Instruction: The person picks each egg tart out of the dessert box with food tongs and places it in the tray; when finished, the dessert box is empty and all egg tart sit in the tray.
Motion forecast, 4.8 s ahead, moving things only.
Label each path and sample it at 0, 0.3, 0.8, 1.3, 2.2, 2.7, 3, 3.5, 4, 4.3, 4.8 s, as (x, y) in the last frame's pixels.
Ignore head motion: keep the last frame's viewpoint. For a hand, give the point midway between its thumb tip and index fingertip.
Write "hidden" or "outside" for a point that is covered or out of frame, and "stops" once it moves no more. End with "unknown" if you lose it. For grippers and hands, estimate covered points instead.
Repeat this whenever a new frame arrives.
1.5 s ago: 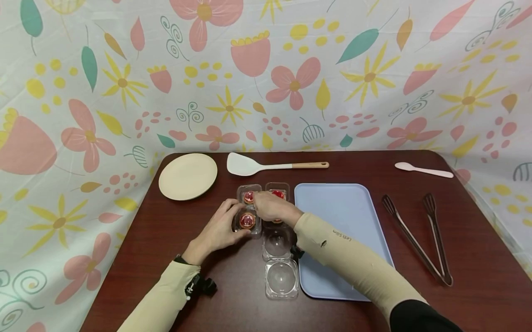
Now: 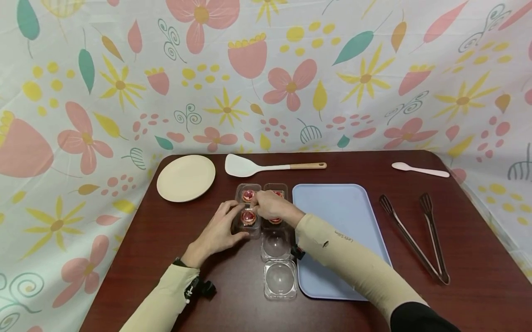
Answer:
clear plastic dome lid: (248, 218) (248, 218) (248, 217) (247, 217) (246, 216) (246, 216) (246, 217) (245, 219) (245, 224) (244, 228) (244, 237)
left hand: (256, 220) (255, 220) (253, 219) (253, 218) (254, 217) (254, 217) (255, 219) (253, 219) (251, 223) (252, 229) (251, 237)
right hand: (261, 211) (260, 210) (258, 205) (260, 208) (259, 218) (259, 218) (259, 220) (261, 224) (259, 228) (258, 232) (256, 238)

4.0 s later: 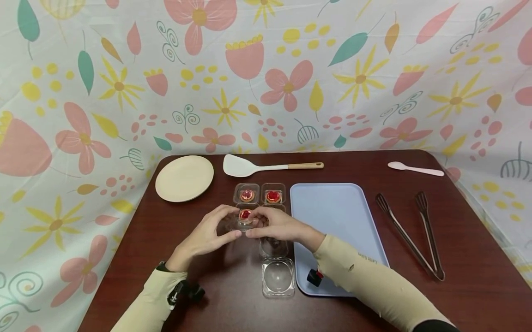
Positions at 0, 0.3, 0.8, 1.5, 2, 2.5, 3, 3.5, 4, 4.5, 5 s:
clear plastic dome lid: (243, 222) (243, 227) (242, 236) (241, 241) (241, 243) (240, 244) (241, 245) stops
left hand: (249, 222) (250, 228) (249, 235) (249, 241) (249, 242) (249, 242) (249, 243) (251, 244) (251, 245) (250, 237) (249, 220)
right hand: (257, 227) (256, 230) (254, 237) (254, 243) (255, 244) (254, 244) (254, 245) (255, 247) (257, 248) (254, 234) (256, 209)

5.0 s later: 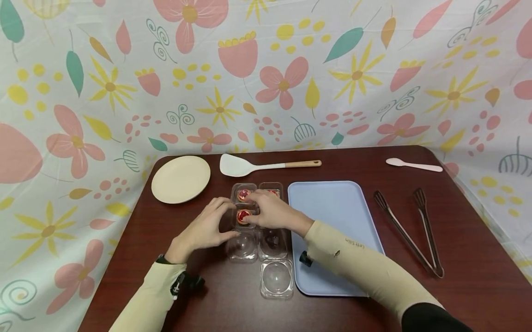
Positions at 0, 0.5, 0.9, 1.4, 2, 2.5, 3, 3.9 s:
left hand: (246, 221) (246, 206) (247, 198) (249, 193) (252, 192) stops
right hand: (253, 210) (255, 193) (257, 187) (258, 182) (260, 184) (261, 185) stops

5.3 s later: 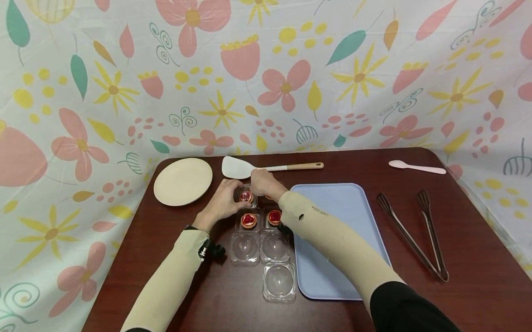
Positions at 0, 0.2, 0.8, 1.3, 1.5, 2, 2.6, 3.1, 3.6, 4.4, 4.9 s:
clear plastic dome lid: (245, 196) (245, 196) (244, 195) (245, 194) (246, 194) (246, 193) (245, 195) (246, 198) (248, 202) (247, 214) (247, 223)
left hand: (256, 196) (256, 196) (256, 196) (257, 195) (257, 194) (257, 196) (256, 194) (259, 198) (260, 202) (260, 215) (252, 214)
right hand: (263, 189) (263, 189) (262, 188) (264, 187) (264, 184) (262, 182) (265, 188) (266, 195) (266, 202) (266, 211) (266, 221)

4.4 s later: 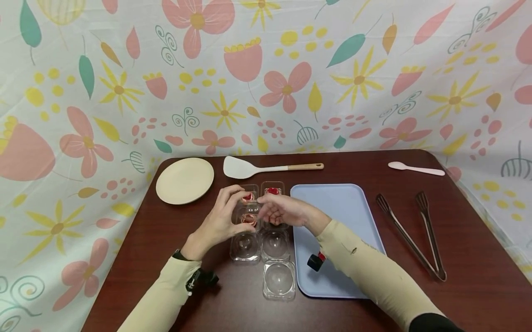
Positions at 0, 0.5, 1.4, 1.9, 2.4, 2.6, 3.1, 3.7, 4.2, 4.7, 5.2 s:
clear plastic dome lid: (248, 212) (248, 221) (248, 235) (247, 252) (244, 263) (243, 267) (241, 273) (242, 275) stops
left hand: (261, 213) (253, 212) (255, 235) (254, 254) (252, 265) (251, 267) (251, 272) (250, 276) (250, 278) stops
right hand: (267, 210) (267, 220) (263, 237) (260, 254) (257, 264) (255, 267) (254, 273) (256, 278) stops

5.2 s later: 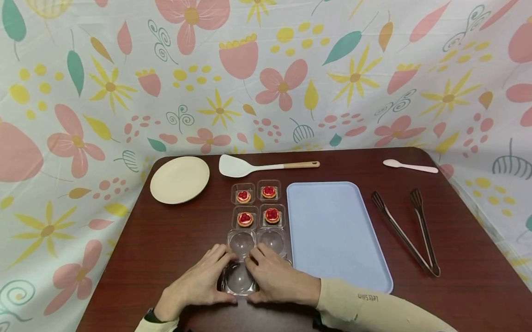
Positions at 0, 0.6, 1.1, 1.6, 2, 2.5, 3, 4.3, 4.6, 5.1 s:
left hand: (248, 281) (248, 282) (247, 278) (249, 253) (257, 234) (265, 224) (272, 217) (277, 216) stops
right hand: (255, 279) (255, 280) (258, 267) (284, 236) (309, 218) (336, 206) (368, 204) (414, 219) (416, 224) (419, 229)

